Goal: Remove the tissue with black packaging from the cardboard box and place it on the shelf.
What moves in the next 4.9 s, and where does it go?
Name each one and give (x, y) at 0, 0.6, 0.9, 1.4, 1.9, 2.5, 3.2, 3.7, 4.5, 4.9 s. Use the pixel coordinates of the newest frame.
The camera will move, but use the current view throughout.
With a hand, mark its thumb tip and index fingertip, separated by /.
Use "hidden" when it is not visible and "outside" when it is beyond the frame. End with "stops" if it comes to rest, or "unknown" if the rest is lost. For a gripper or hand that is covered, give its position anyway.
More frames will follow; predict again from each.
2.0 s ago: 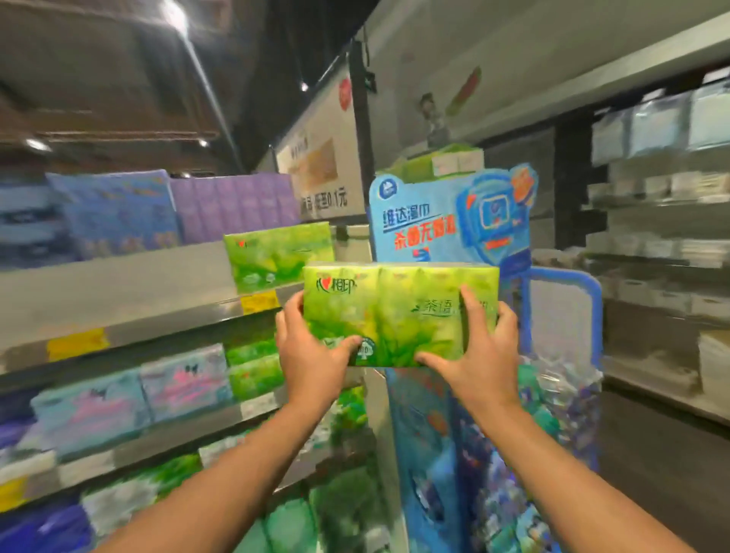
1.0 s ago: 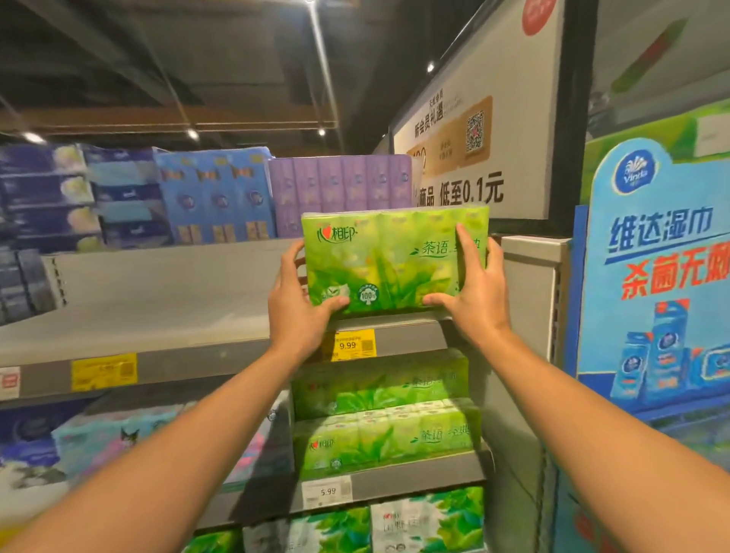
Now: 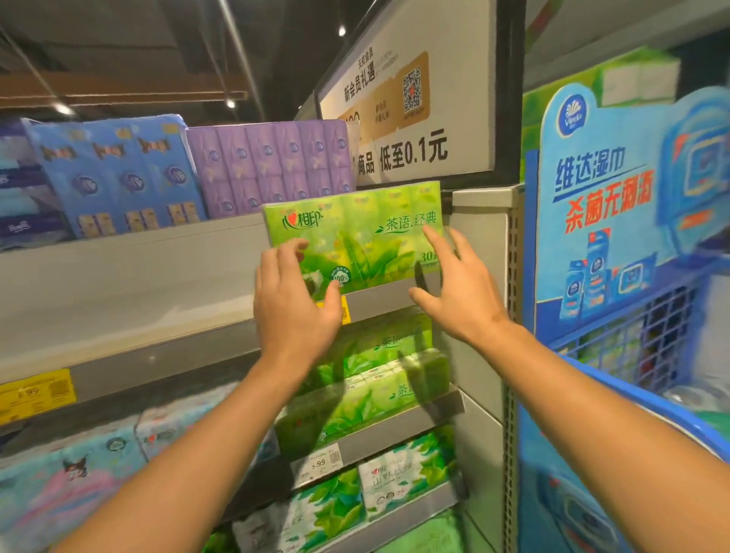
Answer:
black PINO tissue pack: hidden hidden hidden hidden hidden hidden hidden (213, 518) (12, 299) (29, 293)
black PINO tissue pack: hidden hidden hidden hidden hidden hidden hidden outside (132, 275) (165, 269)

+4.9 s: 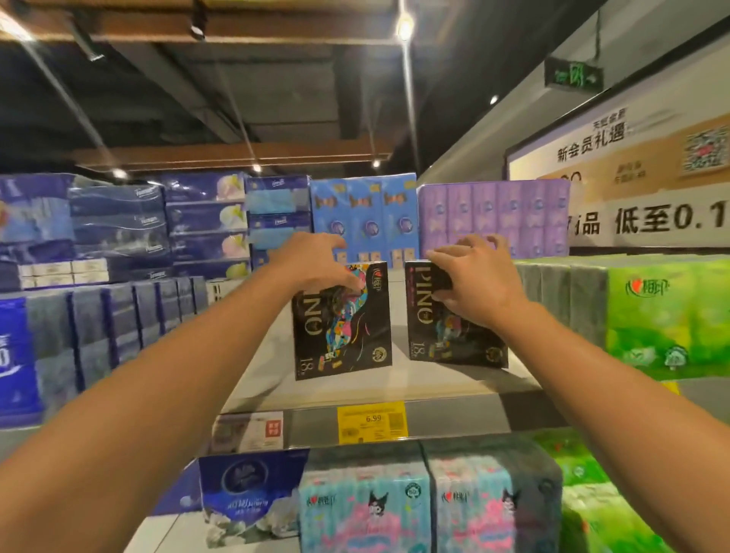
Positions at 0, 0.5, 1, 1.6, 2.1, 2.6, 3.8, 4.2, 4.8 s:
black PINO tissue pack: (342, 319) (331, 299) (354, 316) (445, 313) (433, 303) hidden hidden hidden hidden
black PINO tissue pack: (454, 316) (456, 302) (456, 322) (525, 326) (497, 314) (493, 314) hidden hidden hidden
left hand: (362, 281)/(343, 244) (312, 272)/(297, 263) (337, 305)/(325, 293) (446, 315)/(464, 289) (437, 298)/(448, 281) (422, 289)/(426, 296) unknown
right hand: (433, 294)/(427, 251) (462, 304)/(483, 266) (452, 308)/(432, 263) (518, 319)/(499, 258) (492, 332)/(477, 261) (498, 331)/(487, 263) unknown

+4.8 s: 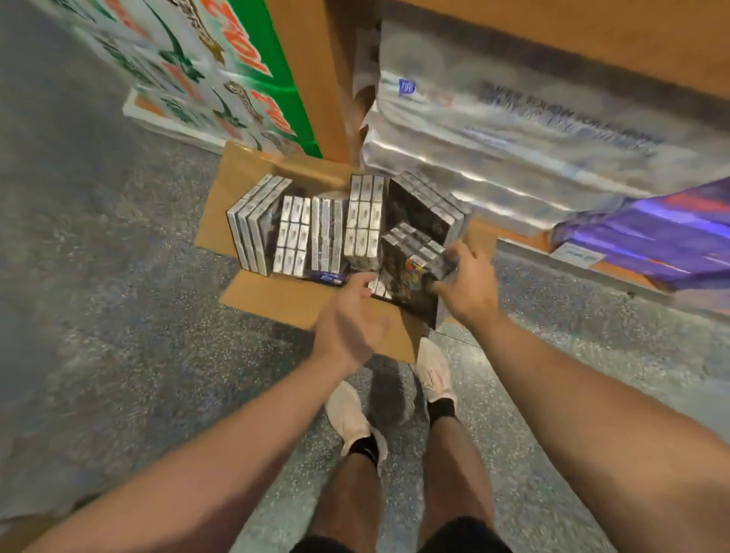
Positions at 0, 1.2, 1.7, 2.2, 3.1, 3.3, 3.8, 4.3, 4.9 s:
black PINO tissue pack: (414, 271) (295, 247) hidden hidden hidden hidden hidden hidden hidden
black PINO tissue pack: (428, 208) (421, 188) hidden hidden hidden hidden hidden hidden hidden
left hand: (390, 317)/(374, 273) (291, 260)/(241, 205) unknown
right hand: (429, 286)/(444, 256) (452, 180)/(487, 142) unknown

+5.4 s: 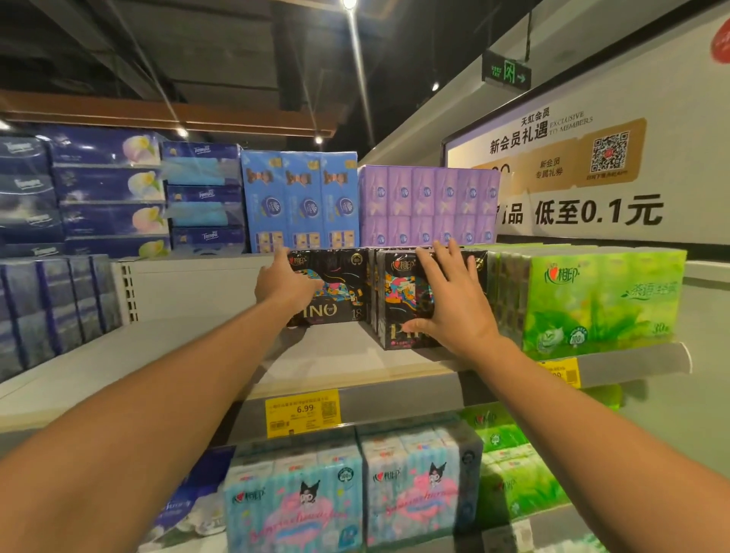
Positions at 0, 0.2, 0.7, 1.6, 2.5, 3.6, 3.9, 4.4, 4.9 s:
black PINO tissue pack: hidden hidden hidden hidden hidden hidden hidden outside (257, 264)
left hand: (322, 278)/(286, 251) (364, 305)/(350, 289) outside unknown
right hand: (401, 324)/(422, 248) (417, 334)/(438, 264) unknown

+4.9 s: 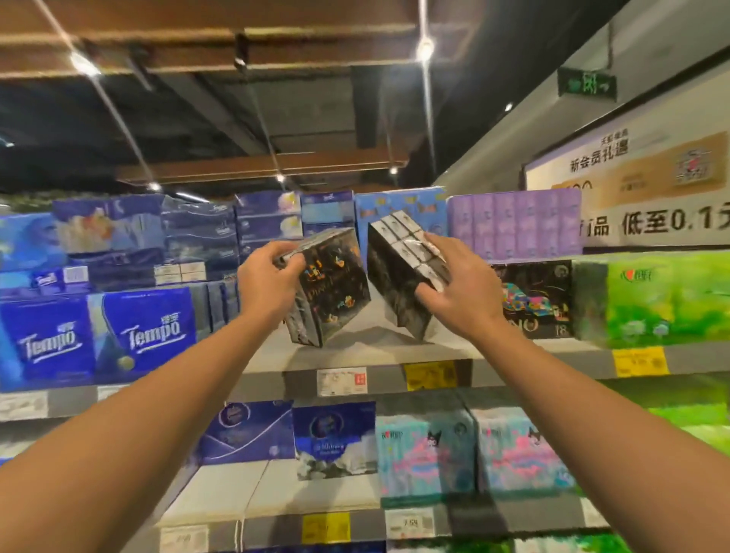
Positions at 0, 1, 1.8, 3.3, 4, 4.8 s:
black PINO tissue pack: (327, 285) (339, 295) (324, 300) (331, 310) (318, 308) (389, 306)
black PINO tissue pack: (407, 271) (404, 307) (407, 299) (404, 306) (409, 301) (443, 297)
left hand: (299, 254)/(300, 249) (320, 312)/(328, 273) (315, 286)/(306, 275) (310, 299)/(310, 275) (298, 295)/(294, 272) (368, 295)/(361, 270)
right hand: (419, 282)/(428, 238) (378, 278)/(386, 248) (335, 317)/(354, 268) (378, 278)/(401, 249) (418, 297)/(416, 262) (425, 243)/(425, 238)

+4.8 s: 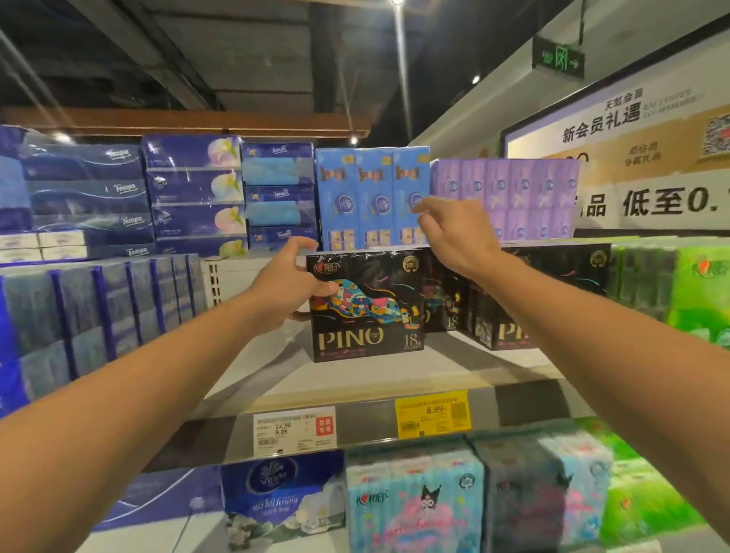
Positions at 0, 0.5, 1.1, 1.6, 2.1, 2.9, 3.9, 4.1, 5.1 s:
black PINO tissue pack: (367, 304) (431, 302) (434, 302) (428, 314) hidden hidden hidden hidden hidden
left hand: (336, 286)/(325, 250) (420, 290)/(392, 272) (409, 292)/(399, 285) (509, 342)/(476, 289) unknown
right hand: (418, 214)/(416, 207) (439, 292)/(469, 245) (464, 316)/(477, 247) (574, 367)/(618, 305) unknown

